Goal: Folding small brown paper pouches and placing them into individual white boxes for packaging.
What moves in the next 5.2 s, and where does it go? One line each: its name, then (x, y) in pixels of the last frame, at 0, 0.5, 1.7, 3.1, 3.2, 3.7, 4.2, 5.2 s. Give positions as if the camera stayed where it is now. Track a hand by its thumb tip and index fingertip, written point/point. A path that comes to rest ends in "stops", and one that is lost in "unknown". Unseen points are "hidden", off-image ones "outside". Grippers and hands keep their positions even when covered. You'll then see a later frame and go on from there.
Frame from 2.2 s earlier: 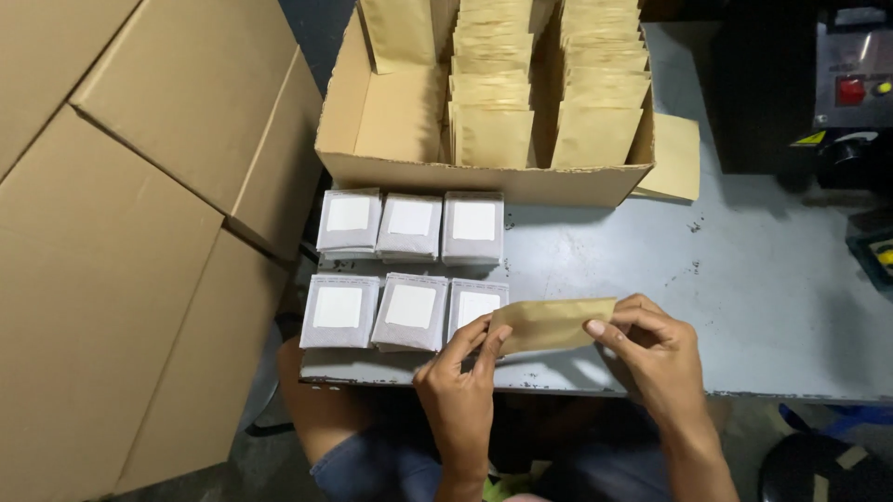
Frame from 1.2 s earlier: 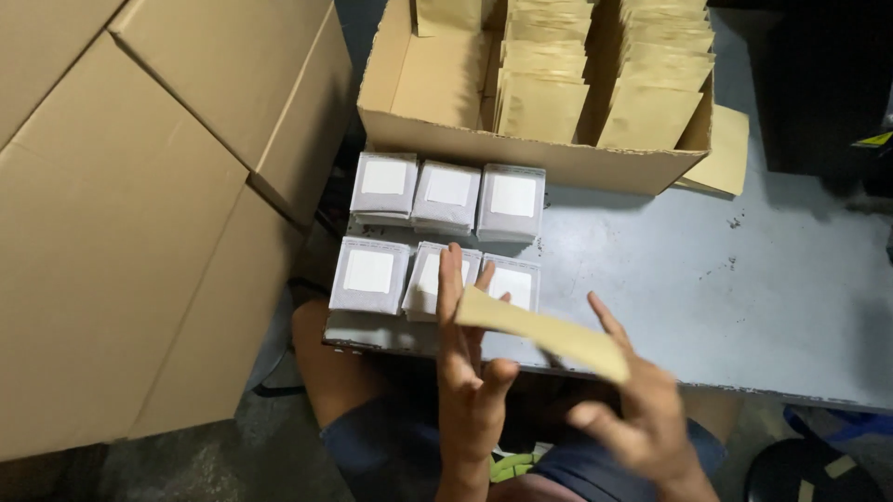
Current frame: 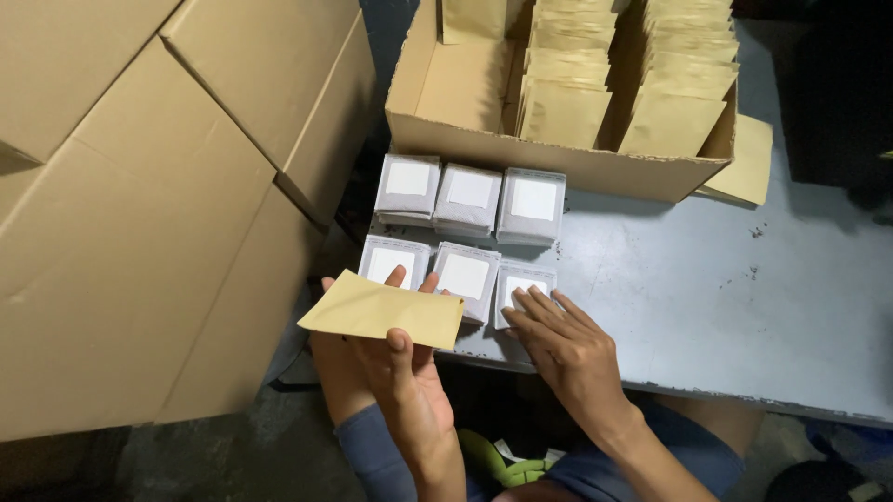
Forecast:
brown paper pouch: (382, 312) (379, 304) (487, 260) (538, 280) (536, 279) (548, 283) (555, 281) (590, 298)
white filter sachet: (525, 294) (610, 264) (591, 310) hidden hidden (617, 321) hidden hidden
left hand: (395, 333)/(327, 288) (384, 329)/(352, 277) (483, 259)/(458, 221) (566, 286)/(490, 238) (564, 283)/(484, 231) (571, 284)/(500, 237) (572, 286)/(502, 236) (523, 278)/(523, 274)
right hand: (515, 334)/(507, 309) (677, 263)/(646, 259) (580, 312)/(601, 316) (575, 311)/(573, 301) (571, 316)/(573, 292) (582, 309)/(612, 313) (586, 312)/(591, 295) (672, 264)/(650, 332)

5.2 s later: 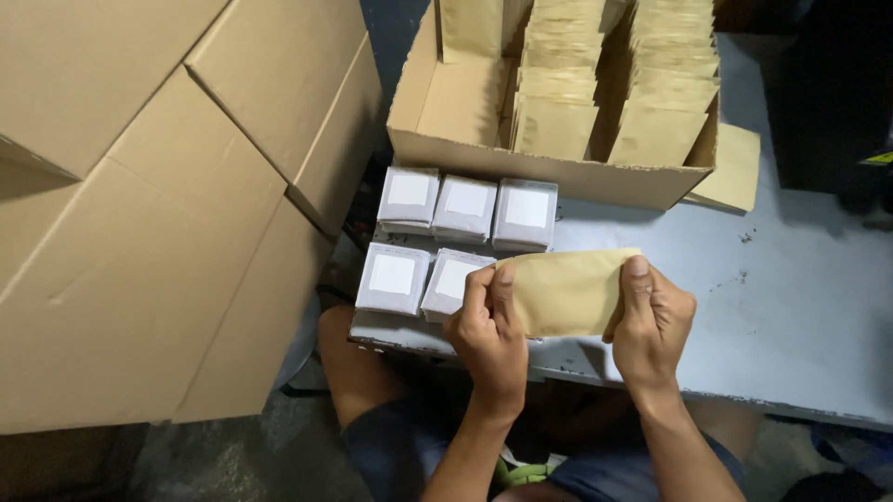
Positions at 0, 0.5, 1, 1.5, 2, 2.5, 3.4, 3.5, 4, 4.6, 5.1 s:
brown paper pouch: (565, 293) (571, 321) (588, 327) (542, 270) (552, 232) (601, 218) (536, 121) (513, 100) outside (464, 16) (460, 7)
left hand: (503, 274)/(505, 272) (517, 305)/(521, 308) (566, 295)/(566, 308) (508, 226)/(519, 235) (513, 180)/(527, 211) (582, 232)/(570, 208) (503, 14)/(496, 23) (491, 0)/(487, 2) outside outside outside
right hand: (638, 260)/(622, 324) (629, 267)/(597, 286) (599, 256)/(594, 280) (582, 253)/(571, 269) (586, 255)/(575, 286) (643, 160)/(629, 170) (561, 60)/(572, 38) (536, 48)/(545, 21) outside outside outside

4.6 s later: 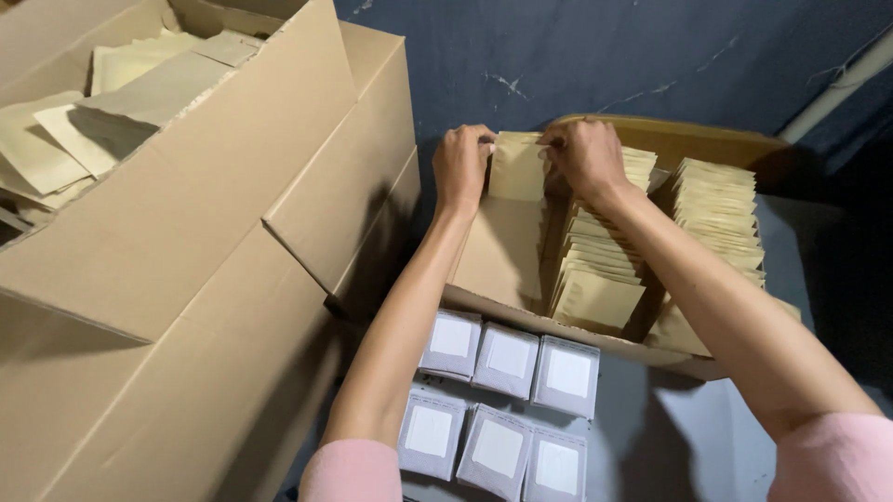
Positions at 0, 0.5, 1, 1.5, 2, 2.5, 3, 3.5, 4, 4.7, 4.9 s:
brown paper pouch: (779, 343) (779, 343) (779, 343) (779, 343) (780, 333) (681, 444) (645, 481) outside (648, 488) outside (670, 500)
left hand: (492, 150)/(495, 144) (486, 151)/(485, 133) (495, 193)/(494, 183) (591, 380)/(590, 356) (651, 492)/(647, 467) outside/(633, 432) (638, 485)/(630, 490) (633, 491)/(619, 493) outside outside/(654, 476) outside/(629, 443)
right hand: (546, 152)/(543, 143) (559, 143)/(555, 131) (690, 184)/(698, 173) (854, 367)/(843, 357) (784, 390)/(779, 367) (803, 472)/(787, 490) (732, 488)/(718, 496) outside (702, 496)/(685, 501) outside outside

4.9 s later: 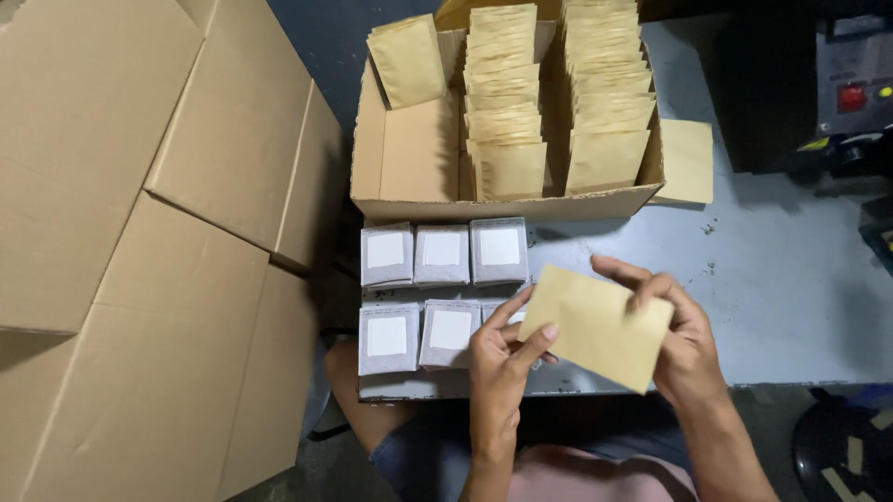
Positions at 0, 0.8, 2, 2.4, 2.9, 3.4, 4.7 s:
brown paper pouch: (596, 326) (537, 313) (558, 311) (556, 316) (565, 328) (582, 313) (377, 344)
white filter sachet: (498, 311) (498, 311) (498, 311) (498, 311) (498, 311) (498, 311) (499, 347)
left hand: (556, 328)/(534, 285) (492, 315)/(490, 320) (511, 321)/(504, 321) (503, 321)/(498, 322) (504, 322)/(507, 325) (494, 337)/(491, 308) (364, 365)/(318, 318)
right hand: (633, 314)/(638, 316) (597, 317)/(606, 288) (594, 311)/(600, 314) (603, 321)/(588, 312) (612, 324)/(579, 320) (647, 302)/(596, 302) (525, 352)/(520, 330)

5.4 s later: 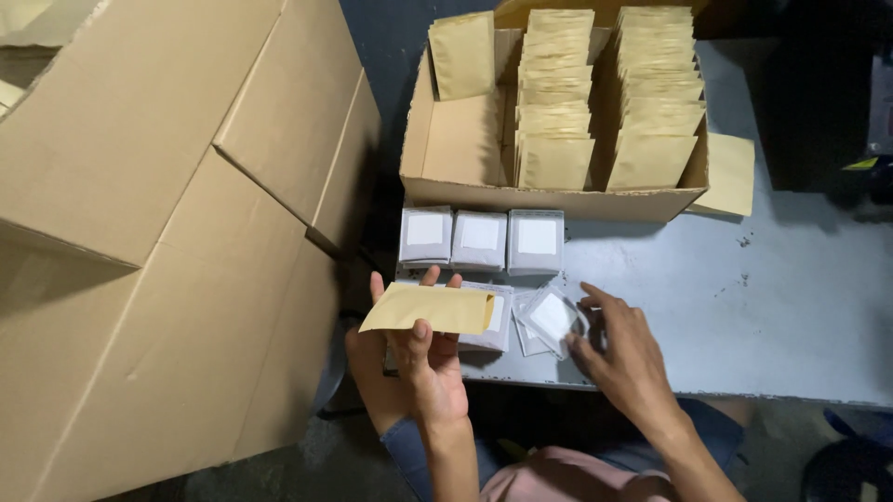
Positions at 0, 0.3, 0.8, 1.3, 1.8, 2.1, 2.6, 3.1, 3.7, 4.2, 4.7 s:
brown paper pouch: (430, 308) (446, 307) (461, 300) (493, 271) (509, 272) (521, 273) (530, 274) (541, 274) (547, 280) (586, 295) (586, 319)
white filter sachet: (553, 319) (555, 317) (571, 313) (625, 300) (606, 297) (611, 297) (599, 293) (607, 292) hidden hidden hidden
left hand: (421, 322)/(372, 277) (436, 322)/(390, 275) (455, 310)/(404, 266) (481, 266)/(445, 240) (504, 266)/(459, 241) (524, 272)/(461, 240) (533, 272)/(477, 243) (547, 270)/(482, 241) (554, 271)/(491, 244) (548, 287)/(542, 264) (573, 281)/(582, 289)
right hand: (570, 340)/(583, 286) (556, 346)/(588, 288) (573, 342)/(595, 294) (627, 316)/(637, 298) (612, 307)/(608, 293) (605, 304)/(600, 289) (604, 307)/(606, 292) (607, 302)/(633, 289) (591, 322)/(619, 278) (588, 316)/(593, 279) (597, 312)/(589, 308)

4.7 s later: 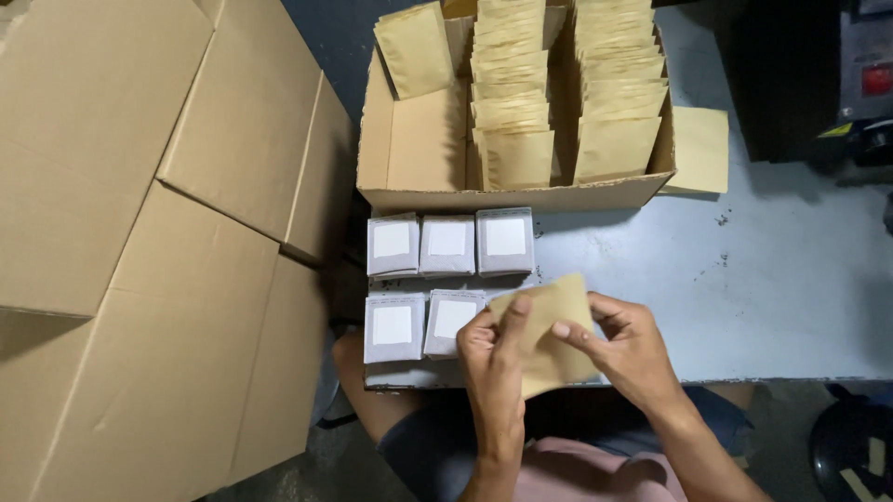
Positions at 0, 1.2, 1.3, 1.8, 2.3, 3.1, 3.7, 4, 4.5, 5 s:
brown paper pouch: (544, 335) (585, 312) (586, 313) (531, 298) (525, 295) (533, 326) (565, 381) (556, 320) (492, 210) (394, 65)
left hand: (523, 300)/(538, 304) (576, 345)/(540, 378) (579, 348)/(545, 379) (509, 314)/(518, 311) (467, 300)/(476, 297) (471, 318)/(485, 342) (551, 332)/(536, 337) (532, 329)/(517, 319) (444, 221)/(438, 209) (343, 56)/(341, 51)
right hand: (557, 325)/(552, 319) (616, 242)/(589, 260) (617, 244)/(590, 261) (583, 296)/(569, 268) (576, 294)/(571, 288) (592, 296)/(607, 337) (556, 370)/(555, 360) (573, 317)/(564, 301) (519, 204)/(563, 208) (427, 33)/outside

